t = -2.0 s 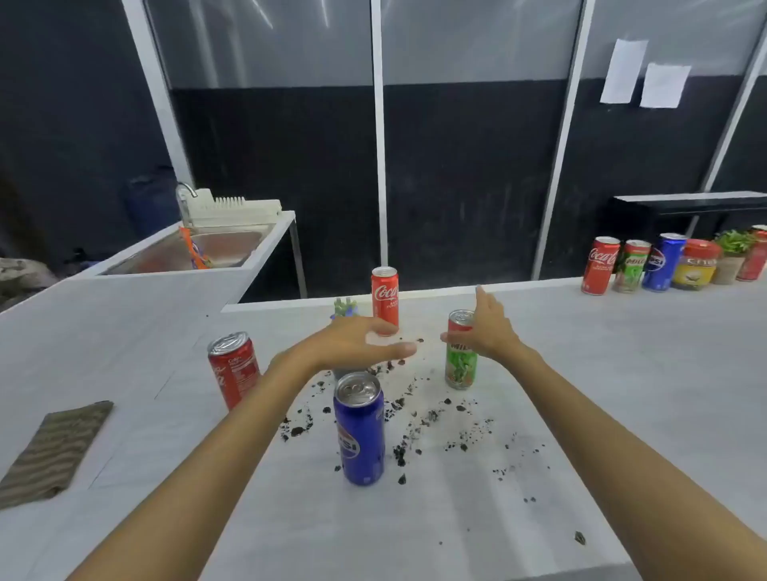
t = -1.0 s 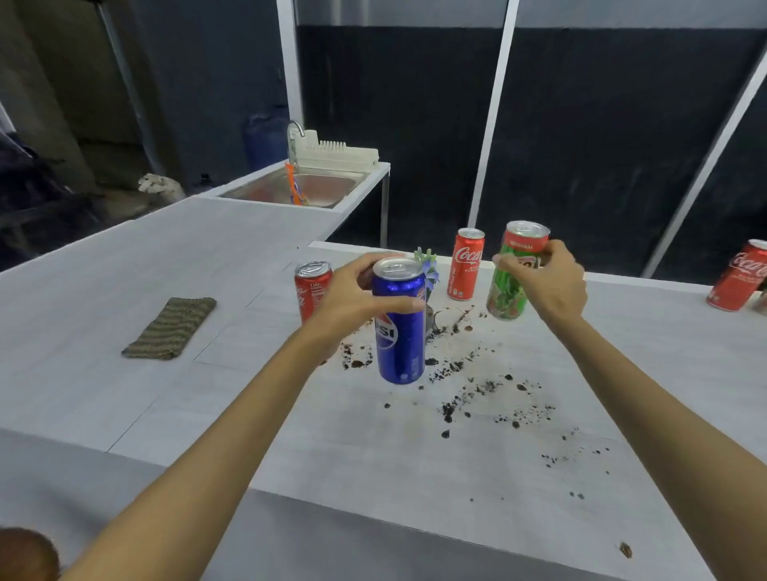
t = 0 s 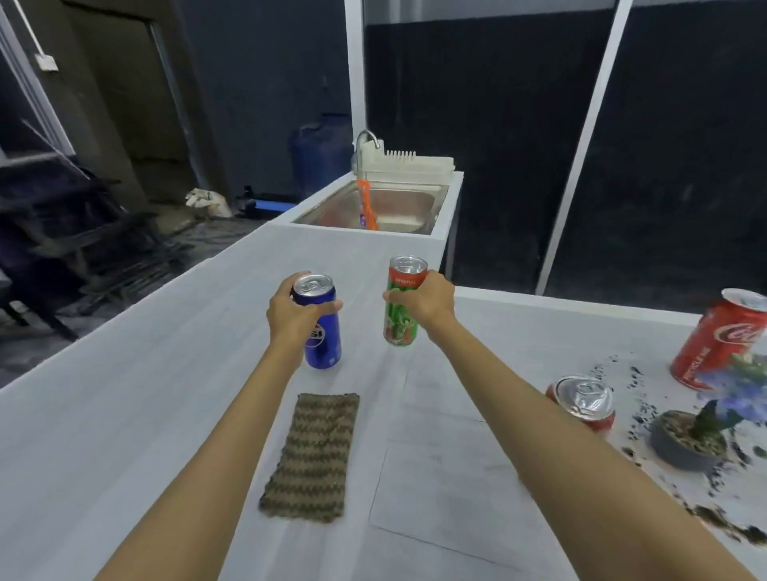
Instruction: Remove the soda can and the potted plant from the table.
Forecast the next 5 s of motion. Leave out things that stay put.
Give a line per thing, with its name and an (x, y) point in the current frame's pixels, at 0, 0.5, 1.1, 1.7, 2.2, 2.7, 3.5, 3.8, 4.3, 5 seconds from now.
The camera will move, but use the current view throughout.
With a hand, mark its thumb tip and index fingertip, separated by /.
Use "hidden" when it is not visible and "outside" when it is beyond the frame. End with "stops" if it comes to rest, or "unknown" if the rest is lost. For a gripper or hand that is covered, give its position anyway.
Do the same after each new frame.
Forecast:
red Coca-Cola can: (578, 413) (578, 413) (578, 413) (578, 413) (585, 445) (481, 379) (291, 344) (292, 350) (284, 348) (284, 348)
red Coca-Cola can: (720, 340) (720, 340) (720, 340) (720, 340) (723, 341) (658, 238) (396, 336) (393, 341) stops
left hand: (341, 303)/(312, 276) (337, 298)/(298, 265) (557, 281)/(556, 250) (645, 410)/(593, 365) (605, 423)/(575, 360) (504, 350)/(474, 291) (305, 324)/(298, 283) (305, 328)/(283, 282) (543, 436)/(516, 373) (594, 460)/(561, 408)
right hand: (383, 292)/(409, 284) (379, 311)/(412, 291) (546, 284)/(565, 255) (725, 315)/outside (716, 331)/(748, 314) (655, 222)/(679, 191) (376, 325)/(407, 302) (372, 341)/(411, 310) (565, 433)/(571, 424) (666, 441)/(693, 418)

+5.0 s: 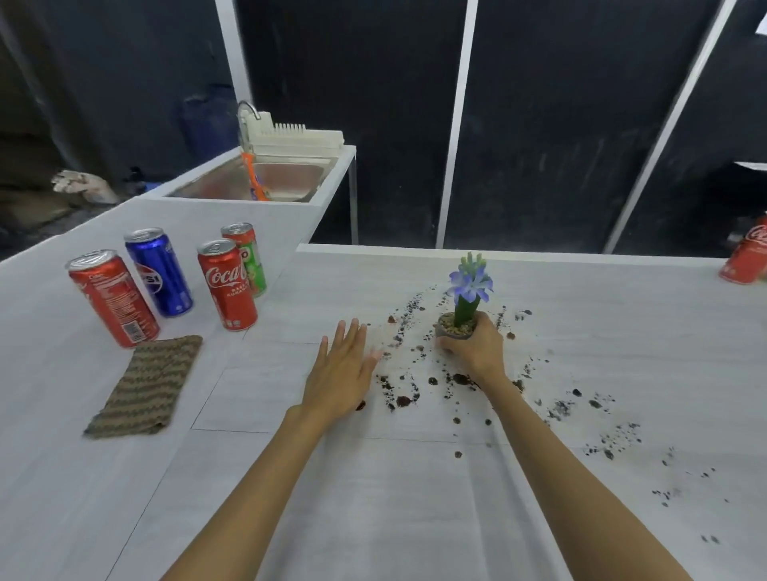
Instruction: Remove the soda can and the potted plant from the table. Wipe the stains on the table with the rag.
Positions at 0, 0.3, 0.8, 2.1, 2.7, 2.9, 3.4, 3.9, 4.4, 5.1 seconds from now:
small potted plant with blue flower: (464, 304) (373, 298) (214, 321) (186, 325) stops
striped olive-brown rag: (147, 385) (147, 385) (147, 385) (292, 433) (380, 414) (433, 386) (358, 386) (334, 374) (403, 346) (421, 341)
left hand: (375, 350)/(361, 319) (259, 378)/(244, 348) (143, 429)/(139, 390) (189, 441)/(196, 396) (313, 402)/(313, 364) (319, 388)/(319, 354) (303, 378)/(300, 349) (291, 359)/(292, 332) (282, 364)/(283, 336) (289, 358)/(291, 329)
right hand: (437, 333)/(461, 316) (347, 337)/(368, 310) (184, 364)/(218, 327) (249, 448)/(257, 394) (356, 421)/(351, 386) (444, 396)/(425, 363) (350, 393)/(339, 367) (312, 378)/(316, 343) (406, 356)/(389, 326) (422, 347)/(415, 320)

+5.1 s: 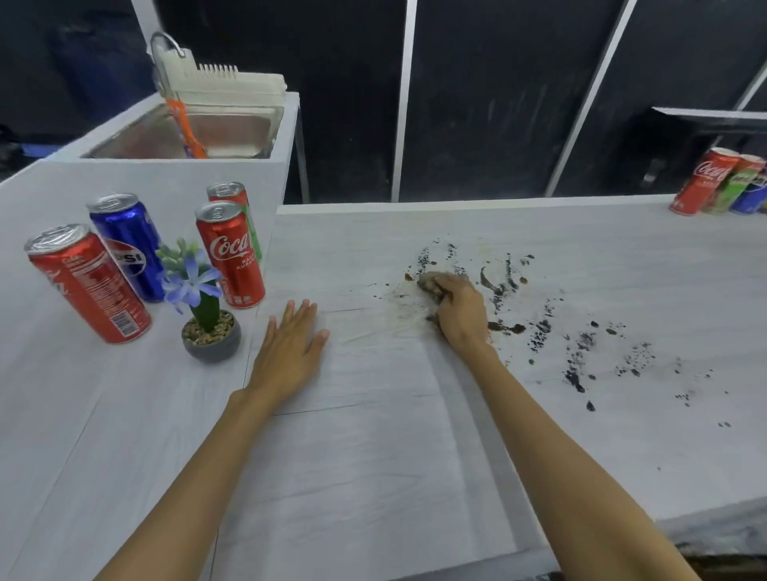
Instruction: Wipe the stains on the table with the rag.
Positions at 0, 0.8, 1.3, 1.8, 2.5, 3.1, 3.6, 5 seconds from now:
striped olive-brown rag: (440, 295) (386, 274) (431, 279) (429, 291) (375, 290) (388, 312) (445, 301) (746, 402)
left hand: (323, 327)/(314, 297) (321, 298)/(313, 276) (324, 304)/(314, 279) (324, 303)/(315, 279) (325, 301)/(318, 280) (324, 302)/(321, 280) (333, 303)/(334, 279) (502, 337)/(487, 305)
right hand: (454, 300)/(439, 274) (395, 281)/(381, 257) (435, 281)/(428, 264) (435, 288)/(426, 271) (385, 290)/(370, 276) (390, 309)/(380, 287) (459, 294)/(447, 275) (764, 392)/(759, 368)

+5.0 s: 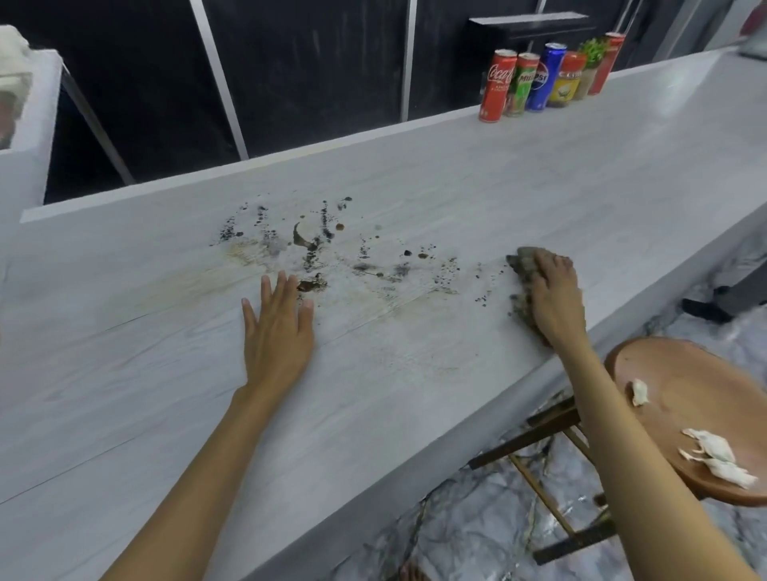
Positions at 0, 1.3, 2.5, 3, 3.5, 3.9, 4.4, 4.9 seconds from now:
striped olive-brown rag: (529, 287) (520, 282) (459, 275) (469, 262) (391, 273) (459, 281) (430, 305) (454, 256)
left hand: (307, 299)/(288, 269) (307, 301)/(285, 270) (301, 293)/(279, 268) (304, 292)/(280, 269) (303, 293)/(280, 270) (301, 292)/(279, 268) (301, 292)/(281, 270) (287, 290)/(268, 269)
right hand: (536, 275)/(534, 254) (507, 274)/(519, 252) (442, 271)/(452, 251) (467, 254)/(465, 228) (384, 280)/(386, 248) (468, 270)/(459, 240) (420, 311)/(436, 269) (466, 244)/(457, 226)

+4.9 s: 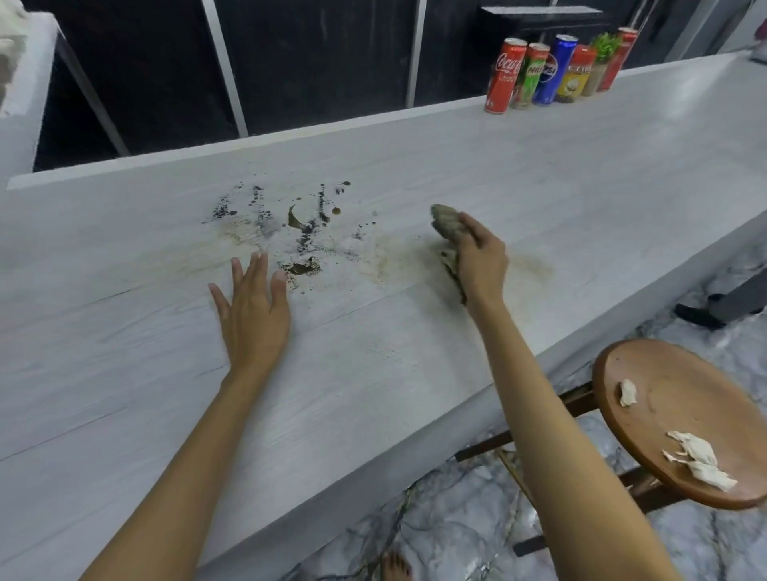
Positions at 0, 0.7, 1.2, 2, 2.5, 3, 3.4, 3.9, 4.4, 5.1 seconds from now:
striped olive-brown rag: (451, 246) (365, 243) (390, 210) (407, 195) (311, 197) (350, 177) (302, 231) (295, 169) (253, 219) (259, 179)
left hand: (279, 271)/(261, 249) (275, 269)/(249, 249) (224, 263)/(199, 238) (219, 246)/(195, 227) (216, 246)/(186, 230) (215, 243)/(181, 229) (213, 243)/(179, 232) (199, 243)/(162, 235) (193, 245)/(157, 236) (193, 240)/(153, 233)
right hand: (463, 234)/(456, 215) (375, 234)/(355, 212) (390, 209)/(388, 188) (405, 193)/(410, 174) (324, 199)/(301, 181) (353, 170)/(338, 152) (314, 227)/(283, 215) (296, 162)/(282, 152) (260, 218)/(228, 212) (266, 176)/(243, 159)

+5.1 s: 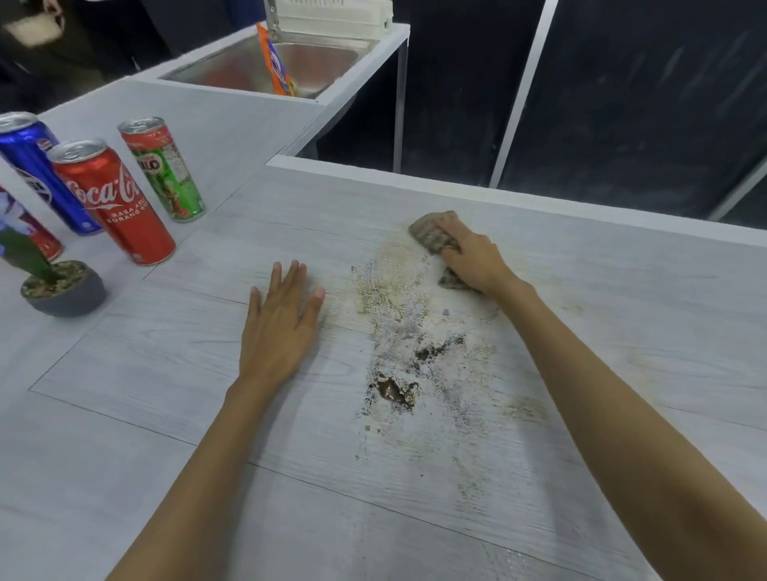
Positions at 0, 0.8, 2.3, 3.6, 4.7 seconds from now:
striped olive-brown rag: (440, 244) (383, 238) (456, 283) (445, 352) (407, 374)
left hand: (318, 290)/(301, 260) (310, 290)/(300, 262) (325, 298)/(319, 267) (338, 313)/(348, 288) (340, 313)/(356, 287)
right hand: (447, 246)/(438, 216) (397, 236)/(379, 220) (467, 272)/(435, 254) (460, 366)/(443, 315) (420, 379)/(425, 330)

